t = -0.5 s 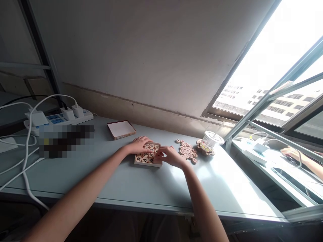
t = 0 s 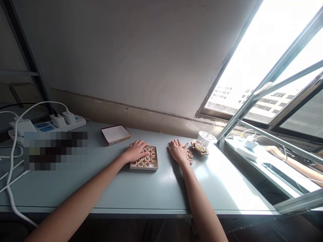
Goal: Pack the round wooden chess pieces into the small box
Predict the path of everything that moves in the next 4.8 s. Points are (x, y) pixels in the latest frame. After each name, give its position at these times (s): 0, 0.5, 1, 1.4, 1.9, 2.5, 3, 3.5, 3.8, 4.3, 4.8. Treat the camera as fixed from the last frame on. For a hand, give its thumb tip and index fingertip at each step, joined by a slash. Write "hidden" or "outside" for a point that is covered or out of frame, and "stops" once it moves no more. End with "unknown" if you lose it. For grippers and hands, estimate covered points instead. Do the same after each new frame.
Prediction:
small square cardboard box: (144, 159) (144, 159) (144, 160) (145, 160) (145, 160) (152, 162) stops
round wooden chess piece: hidden (164, 148) (154, 158) (157, 159) (157, 159) (157, 159) (157, 159) (157, 159) (157, 159) hidden hidden
round wooden chess piece: hidden hidden hidden hidden hidden hidden (172, 149) (144, 150) stops
left hand: (150, 152)/(150, 145) (148, 148)/(148, 147) (146, 149)/(147, 147) (146, 149)/(147, 146) (145, 146)/(145, 147) (142, 144)/(137, 145) (144, 149)/(140, 150) (145, 148)/(142, 152) stops
right hand: (169, 147)/(171, 143) (163, 151)/(162, 148) (154, 167)/(153, 161) (153, 166)/(149, 147) (157, 150)/(155, 150) (174, 145)/(178, 141) (169, 146)/(168, 145) (157, 148)/(154, 144) (176, 148)/(173, 148) (158, 147)/(153, 146) (146, 141)/(141, 135)

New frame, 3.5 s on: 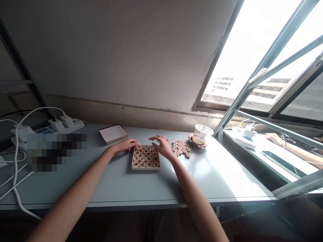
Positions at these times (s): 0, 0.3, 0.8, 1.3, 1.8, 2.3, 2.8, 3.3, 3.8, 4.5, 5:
left hand: (141, 145)/(139, 149) (141, 147)/(140, 148) (140, 146)/(140, 147) (141, 145)/(140, 147) (140, 146)/(140, 148) (140, 146)/(140, 148) (134, 147)/(126, 156) (137, 152)/(132, 159) (140, 146)/(133, 152) (139, 146)/(137, 143) (140, 147)/(134, 149)
right hand: (153, 144)/(150, 140) (172, 143)/(170, 143) (154, 143)/(149, 143) (143, 138)/(137, 133) (148, 141)/(146, 137) (144, 149)/(142, 144) (149, 147)/(147, 142) (174, 145)/(176, 146) (150, 144)/(150, 141) (178, 142)/(177, 143) (157, 144)/(159, 143)

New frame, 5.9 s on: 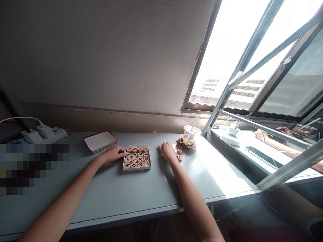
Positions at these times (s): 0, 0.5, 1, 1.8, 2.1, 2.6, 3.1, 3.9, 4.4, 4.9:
round wooden chess piece: hidden (153, 148) (128, 154) (128, 153) hidden hidden hidden hidden hidden (128, 154)
round wooden chess piece: hidden hidden (151, 148) (145, 146) (135, 152) stops
round wooden chess piece: hidden hidden hidden hidden hidden hidden hidden (155, 143) (141, 151) (140, 153)
right hand: (159, 145)/(163, 146) (156, 146)/(156, 145) (130, 155)/(127, 149) (144, 148)/(145, 146) (135, 155)/(136, 151) (144, 148)/(145, 151) (144, 152)/(144, 154) (154, 144)/(153, 143) (140, 154)/(140, 152) (153, 149)/(153, 147)

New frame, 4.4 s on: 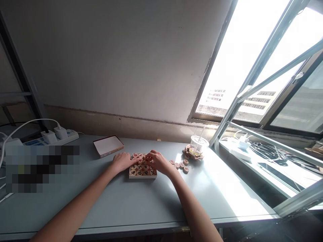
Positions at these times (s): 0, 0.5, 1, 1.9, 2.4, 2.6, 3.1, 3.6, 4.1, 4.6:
round wooden chess piece: hidden (167, 165) (163, 167) (151, 162) stops
round wooden chess piece: hidden hidden hidden hidden hidden hidden hidden (175, 153) (131, 162) (131, 166)
left hand: (141, 159)/(129, 165) (137, 161)/(125, 167) (135, 163)/(125, 168) (135, 165)/(124, 170) (135, 164)/(124, 170) (135, 164)/(124, 169) (135, 163)/(124, 168) (135, 159)/(124, 167) (134, 156)/(126, 170) (134, 160)/(127, 170)
right hand: (146, 163)/(146, 160) (159, 158)/(159, 156) (162, 166)/(163, 164) (151, 163)/(150, 157) (172, 152)/(174, 146) (172, 153)/(176, 148) (171, 154)/(170, 149) (175, 154)/(173, 154) (136, 163)/(134, 157) (132, 169)/(133, 167)

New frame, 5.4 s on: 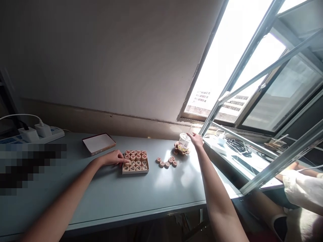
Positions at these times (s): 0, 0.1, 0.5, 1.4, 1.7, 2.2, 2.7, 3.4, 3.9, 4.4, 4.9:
round wooden chess piece: (127, 163) (128, 162) (132, 160) (138, 159) stops
left hand: (128, 162)/(120, 167) (128, 163)/(120, 167) (128, 162)/(120, 167) (129, 157)/(118, 165) (129, 151)/(120, 166) (128, 152)/(119, 165) (128, 152)/(119, 165) (129, 152)/(119, 164) (128, 153)/(119, 165) (128, 162)/(118, 165) (127, 167)/(118, 170)

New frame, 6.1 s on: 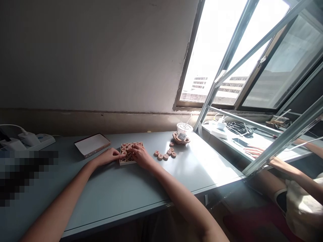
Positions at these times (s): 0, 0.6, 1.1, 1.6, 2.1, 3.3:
round wooden chess piece: (172, 144) (172, 144) (167, 144) (162, 143) (158, 143) (138, 151)
left hand: (126, 157)/(116, 162) (126, 157)/(117, 165) stops
right hand: (132, 153)/(127, 152) (138, 148)/(134, 145) (161, 152)/(160, 148) (163, 143)/(159, 142) (158, 143)/(156, 143) (139, 153)/(138, 152)

